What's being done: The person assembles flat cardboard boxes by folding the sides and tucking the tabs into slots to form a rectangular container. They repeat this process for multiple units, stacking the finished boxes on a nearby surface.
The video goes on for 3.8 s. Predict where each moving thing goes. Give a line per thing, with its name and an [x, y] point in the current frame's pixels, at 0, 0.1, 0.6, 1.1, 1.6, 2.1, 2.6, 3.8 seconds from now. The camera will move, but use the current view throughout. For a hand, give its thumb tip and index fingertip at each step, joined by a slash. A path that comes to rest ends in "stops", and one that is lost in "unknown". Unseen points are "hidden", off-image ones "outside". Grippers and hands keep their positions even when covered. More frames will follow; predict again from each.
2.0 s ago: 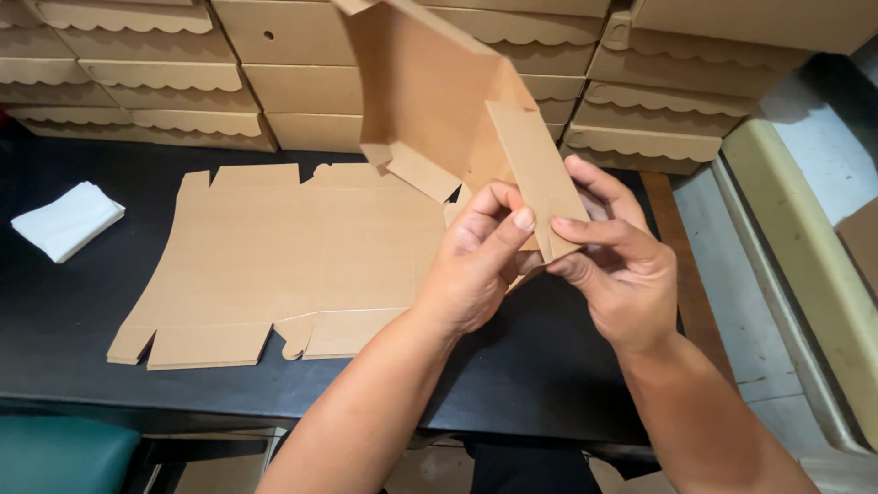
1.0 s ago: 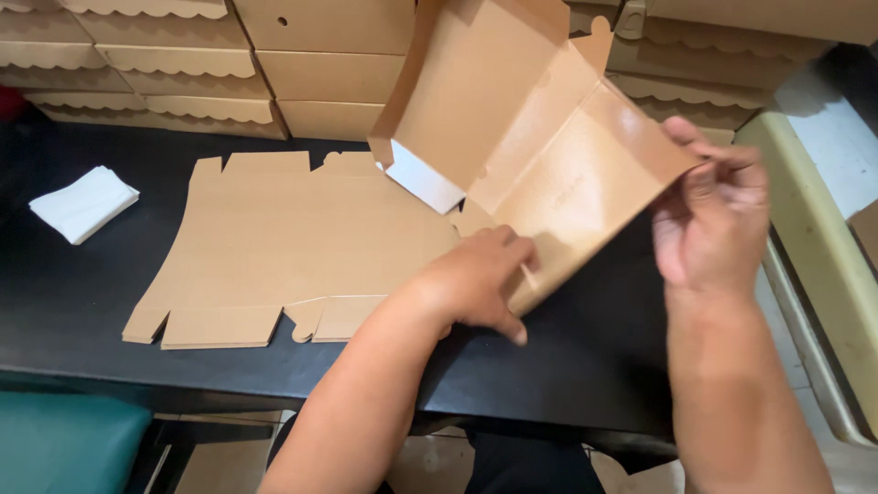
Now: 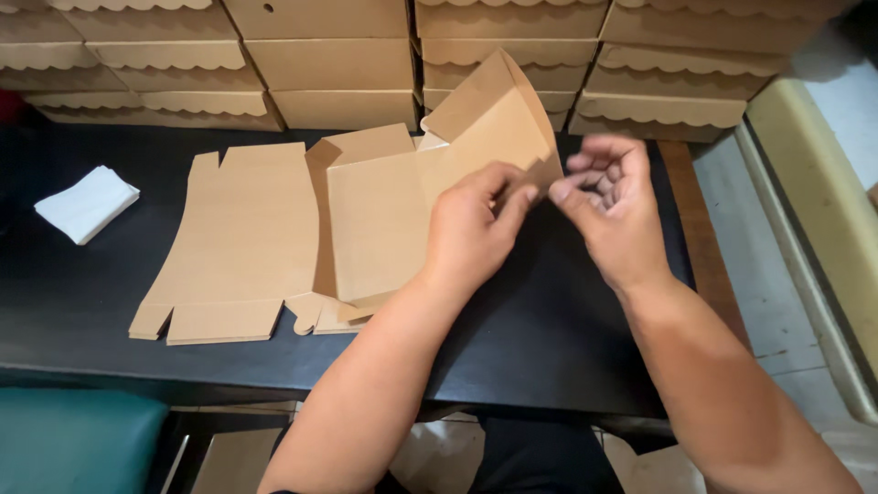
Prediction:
brown cardboard box with hinged lid: [428, 185] [430, 187] [442, 180] [442, 184] [444, 180] stops
left hand: [531, 189]/[521, 183] [530, 183]/[522, 180] [544, 194]/[549, 177] [538, 188]/[536, 179] [521, 177]/[524, 182] [520, 180]/[524, 190] [533, 189]/[532, 194] [528, 184]/[531, 181]
right hand: [558, 188]/[578, 152] [559, 176]/[561, 178] [563, 169]/[564, 184] [564, 178]/[573, 181] [554, 184]/[566, 179] [558, 184]/[573, 179] [565, 180]/[580, 177] [551, 185]/[574, 177]

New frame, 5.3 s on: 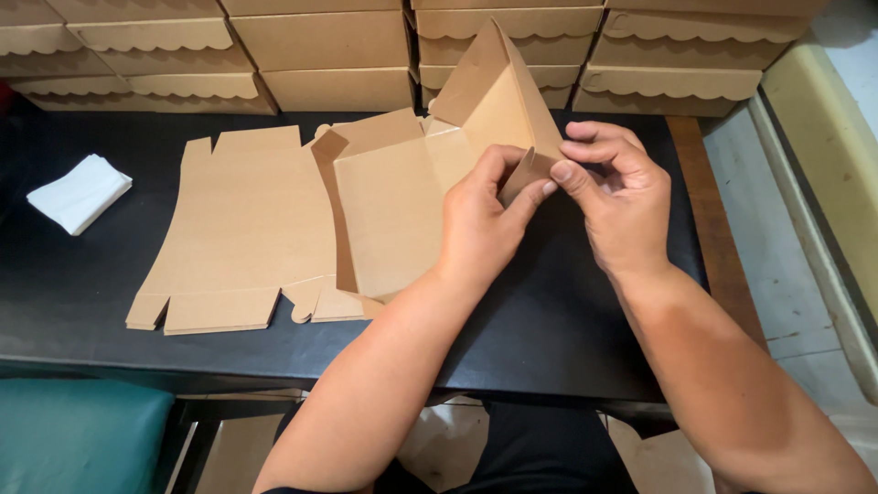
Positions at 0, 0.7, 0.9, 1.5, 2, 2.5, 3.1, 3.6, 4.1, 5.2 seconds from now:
brown cardboard box with hinged lid: [442, 172] [448, 181] [450, 196] [478, 186] [587, 147] [568, 201] [571, 174] [465, 94] [436, 149] [464, 152]
left hand: [551, 183]/[534, 161] [553, 198]/[561, 181] [565, 243]/[583, 235] [561, 229]/[545, 225] [398, 130]/[360, 107] [417, 152]/[417, 124] [333, 110]/[322, 85] [506, 197]/[494, 113] [533, 192]/[530, 160] [543, 199]/[541, 170]
right hand: [557, 167]/[567, 154] [584, 160]/[583, 160] [649, 110]/[635, 105] [617, 138]/[610, 132] [824, 91]/[752, 57] outside/[730, 119] [717, 150]/[700, 70] [545, 217]/[581, 129] [553, 216]/[583, 139] [578, 172]/[582, 174]

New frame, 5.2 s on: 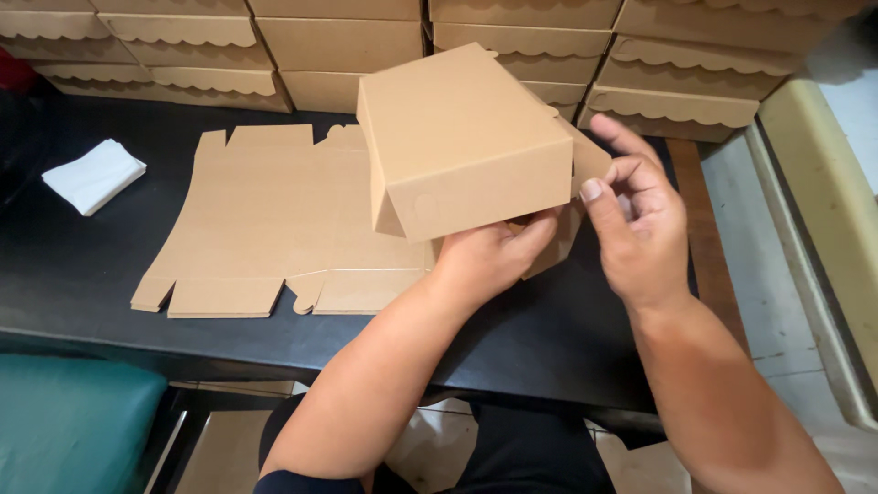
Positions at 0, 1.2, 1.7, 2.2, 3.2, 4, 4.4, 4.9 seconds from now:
brown cardboard box with hinged lid: [480, 158] [481, 162] [487, 158] [483, 164] [490, 165] [508, 132] [539, 129] [548, 171]
left hand: [555, 208]/[554, 179] [554, 206]/[541, 164] [549, 203]/[539, 168] [538, 193]/[531, 150] [562, 243]/[572, 213] [532, 228]/[546, 207] [559, 226]/[559, 192] [461, 161]/[458, 138]
right hand: [590, 183]/[594, 185] [573, 192]/[583, 191] [580, 186]/[593, 191] [588, 183]/[611, 165] [657, 153]/[611, 133] [644, 149]/[586, 131] [667, 122]/[622, 105] [715, 119]/[687, 82]

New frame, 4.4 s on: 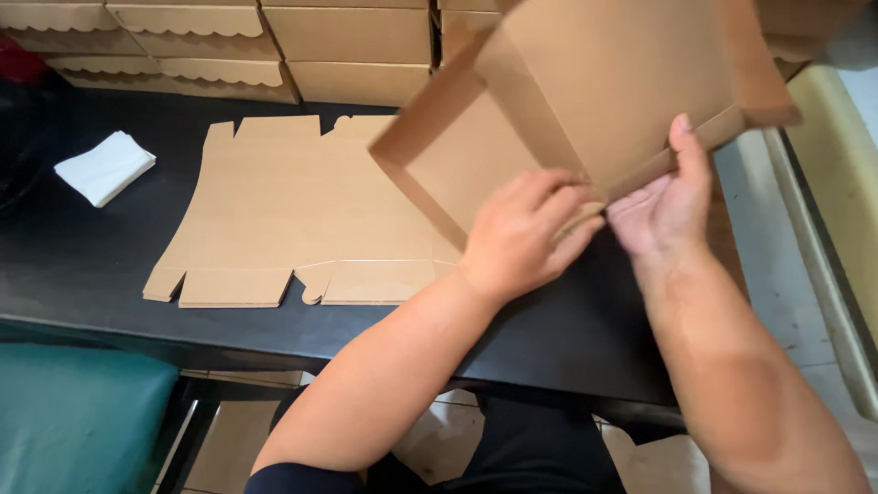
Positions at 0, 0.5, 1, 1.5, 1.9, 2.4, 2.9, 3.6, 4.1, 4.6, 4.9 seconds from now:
brown cardboard box with hinged lid: [556, 123] [563, 167] [542, 154] [549, 171] [546, 183] [540, 186] [575, 159] [634, 162] [622, 144] [617, 143] [614, 146]
left hand: [574, 222]/[576, 188] [475, 155]/[471, 133] [456, 114]/[467, 118] [472, 128]/[460, 112] [469, 147]/[443, 126] [463, 148]/[430, 122] [479, 161]/[473, 115] [537, 166]/[536, 142] [552, 188]/[548, 139] [521, 165]/[537, 142] [542, 180]/[555, 159]
right hand: [687, 119]/[639, 101] [738, 116]/[708, 78] [656, 131]/[659, 103] [643, 140]/[649, 114] [618, 159]/[605, 146] [609, 166]/[601, 147] [723, 114]/[767, 91] [553, 208]/[554, 152] [576, 217]/[574, 144] [585, 203]/[572, 174] [592, 193]/[580, 184]

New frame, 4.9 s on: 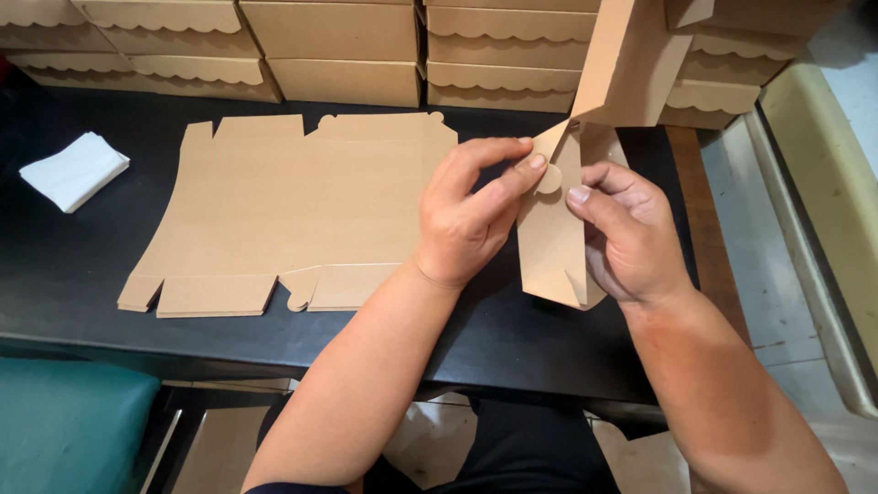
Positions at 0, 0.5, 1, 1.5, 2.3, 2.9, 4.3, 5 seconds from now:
left hand: [529, 179]/[542, 159] [524, 191]/[524, 173] [525, 183]/[526, 128] [526, 187]/[531, 143] [527, 188]/[526, 153] [529, 187]/[525, 150] [523, 200]/[513, 162] [507, 207]/[513, 180]
right hand: [579, 192]/[567, 182] [559, 199]/[551, 194] [542, 207]/[535, 202] [548, 203]/[541, 201] [548, 203]/[543, 202] [545, 204]/[543, 202] [543, 211]/[544, 206] [540, 219]/[545, 214]

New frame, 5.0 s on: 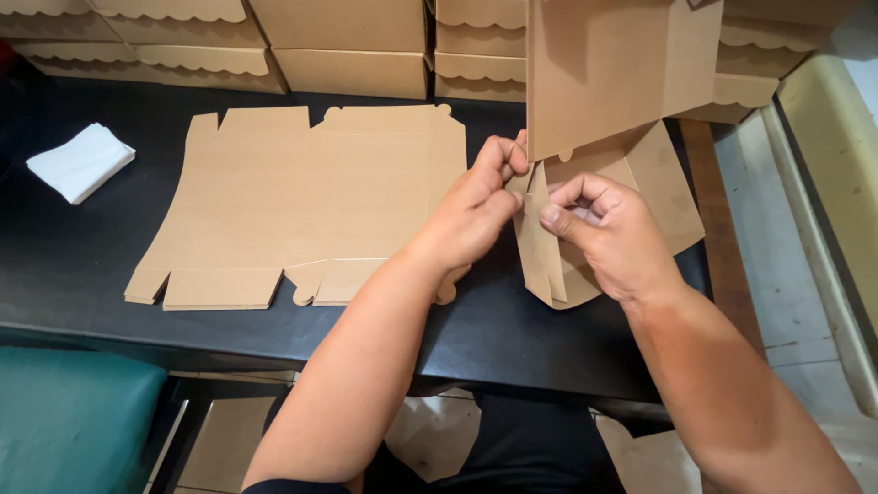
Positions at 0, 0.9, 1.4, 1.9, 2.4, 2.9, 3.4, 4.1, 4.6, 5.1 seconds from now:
brown cardboard box with hinged lid: [606, 148] [617, 156] [619, 159] [618, 157] [574, 165] [569, 149] [555, 155] [553, 159] [557, 152] [559, 152]
left hand: [514, 201]/[520, 173] [538, 194]/[538, 151] [547, 197]/[547, 162] [542, 191]/[545, 159] [481, 152]/[489, 150] [472, 132]/[477, 120] [458, 120]/[459, 136] [458, 123]/[463, 130] [461, 126]/[462, 135] [495, 153]/[485, 129]
right hand: [547, 214]/[553, 209] [571, 205]/[547, 185] [572, 207]/[558, 183] [577, 198]/[558, 181] [697, 141]/[703, 124] [657, 117]/[653, 99] [630, 138]/[632, 98] [617, 152]/[617, 117] [606, 161]/[615, 119] [615, 153]/[621, 108]

